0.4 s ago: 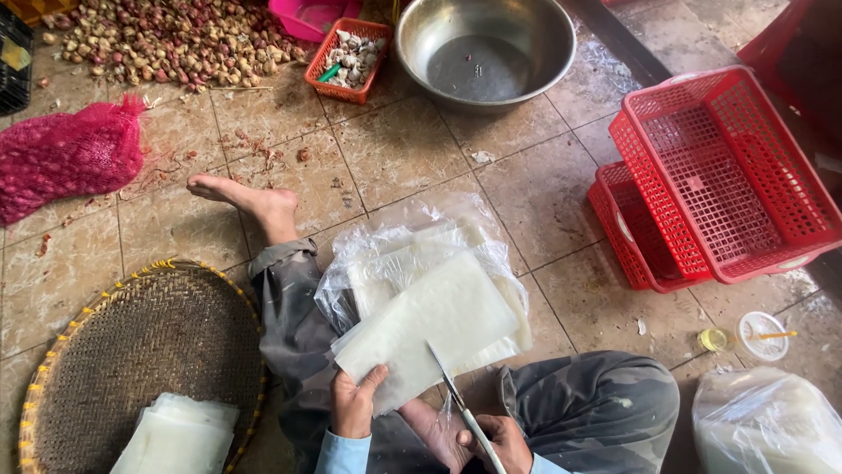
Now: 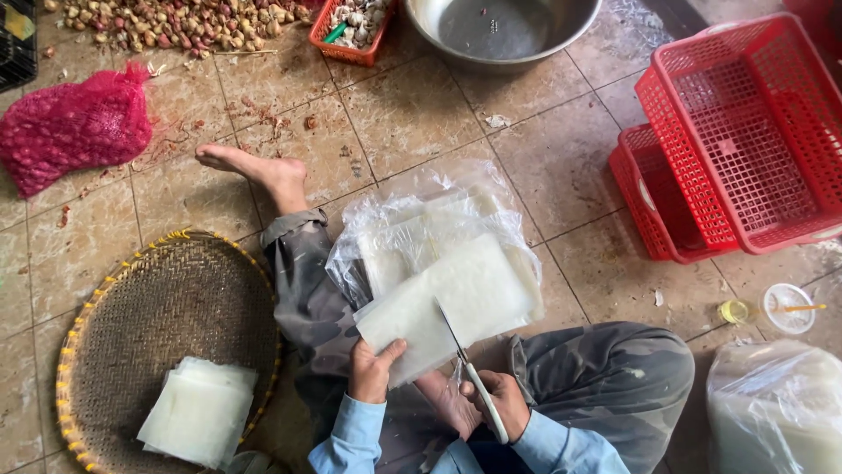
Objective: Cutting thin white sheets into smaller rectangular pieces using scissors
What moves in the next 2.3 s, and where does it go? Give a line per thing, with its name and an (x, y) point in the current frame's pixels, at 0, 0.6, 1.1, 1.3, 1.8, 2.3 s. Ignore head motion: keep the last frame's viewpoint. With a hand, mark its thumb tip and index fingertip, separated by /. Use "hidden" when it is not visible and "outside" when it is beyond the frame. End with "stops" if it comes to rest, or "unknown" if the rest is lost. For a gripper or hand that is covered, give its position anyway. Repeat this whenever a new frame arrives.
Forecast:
metal scissors: (466, 362) (453, 347) (443, 335) (458, 362) (551, 260) (542, 263)
thin white sheet: (439, 311) (402, 329) (389, 335) (355, 317) (450, 292) (460, 293)
left hand: (401, 346)/(396, 328) (395, 346)/(390, 328) (382, 351)/(377, 330) (354, 338)/(349, 324) (446, 303)/(420, 290) (446, 308)/(413, 286)
right hand: (466, 391)/(467, 398) (449, 358)/(451, 374) (443, 343)/(442, 367) (462, 376)/(467, 388) (543, 274)/(558, 286) (509, 283)/(519, 267)

